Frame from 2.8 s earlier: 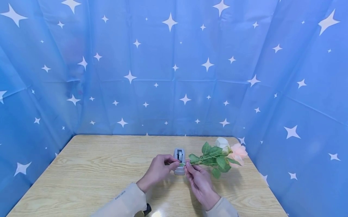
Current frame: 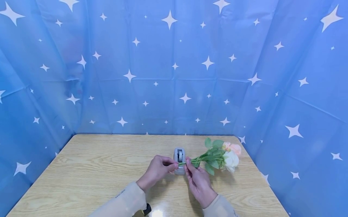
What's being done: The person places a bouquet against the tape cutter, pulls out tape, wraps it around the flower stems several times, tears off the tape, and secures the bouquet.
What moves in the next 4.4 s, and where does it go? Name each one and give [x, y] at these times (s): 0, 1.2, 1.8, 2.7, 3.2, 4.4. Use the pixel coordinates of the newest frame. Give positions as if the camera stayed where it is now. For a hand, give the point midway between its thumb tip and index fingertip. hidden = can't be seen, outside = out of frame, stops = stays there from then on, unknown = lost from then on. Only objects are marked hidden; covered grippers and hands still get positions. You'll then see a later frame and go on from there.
left hand: [183, 166] [181, 161] [181, 162] [179, 165] [184, 173] [186, 174]

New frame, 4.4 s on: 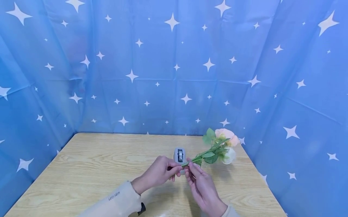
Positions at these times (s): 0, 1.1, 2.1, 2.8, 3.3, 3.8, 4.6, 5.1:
bouquet of pink and white roses: [211, 151] [213, 153] [215, 159] [216, 159] [217, 158] [216, 160] stops

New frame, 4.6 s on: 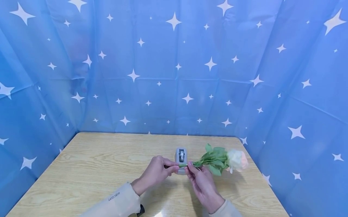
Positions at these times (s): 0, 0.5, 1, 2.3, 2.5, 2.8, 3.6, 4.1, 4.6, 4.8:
bouquet of pink and white roses: [216, 160] [216, 160] [214, 162] [212, 164] [211, 165] [214, 167] [214, 170] [214, 172] [212, 172] [210, 172]
right hand: [193, 162] [192, 163] [192, 165] [189, 166] [189, 167] [189, 168] [189, 168] [188, 169] stops

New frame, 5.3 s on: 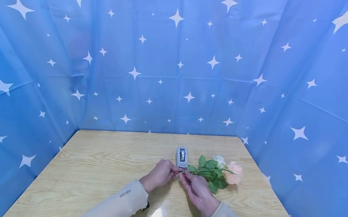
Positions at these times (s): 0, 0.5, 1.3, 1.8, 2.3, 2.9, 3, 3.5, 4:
bouquet of pink and white roses: [210, 171] [210, 170] [214, 171] [215, 158] [212, 148] [206, 138] [205, 137] [203, 133] [203, 133]
left hand: [184, 173] [184, 173] [186, 174] [187, 166] [183, 171] [185, 175] [185, 175] [185, 171] [186, 169]
right hand: [189, 170] [190, 170] [193, 171] [191, 164] [188, 162] [186, 160] stops

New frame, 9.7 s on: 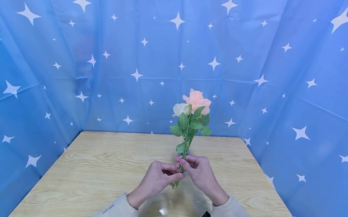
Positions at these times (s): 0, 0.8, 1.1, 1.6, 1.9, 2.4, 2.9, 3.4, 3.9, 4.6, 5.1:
bouquet of pink and white roses: [190, 128] [190, 130] [191, 131] [192, 132] [192, 133] [194, 133] [197, 135] [199, 138] [205, 140] [211, 146] [217, 152]
left hand: [188, 176] [187, 178] [187, 176] [186, 177] [184, 176] [178, 174] [172, 170] [164, 167] [156, 166] [148, 166] [140, 163]
right hand: [182, 163] [182, 165] [182, 165] [183, 165] [185, 165] [188, 164] [194, 165] [198, 165] [203, 166] [212, 168] [219, 170]

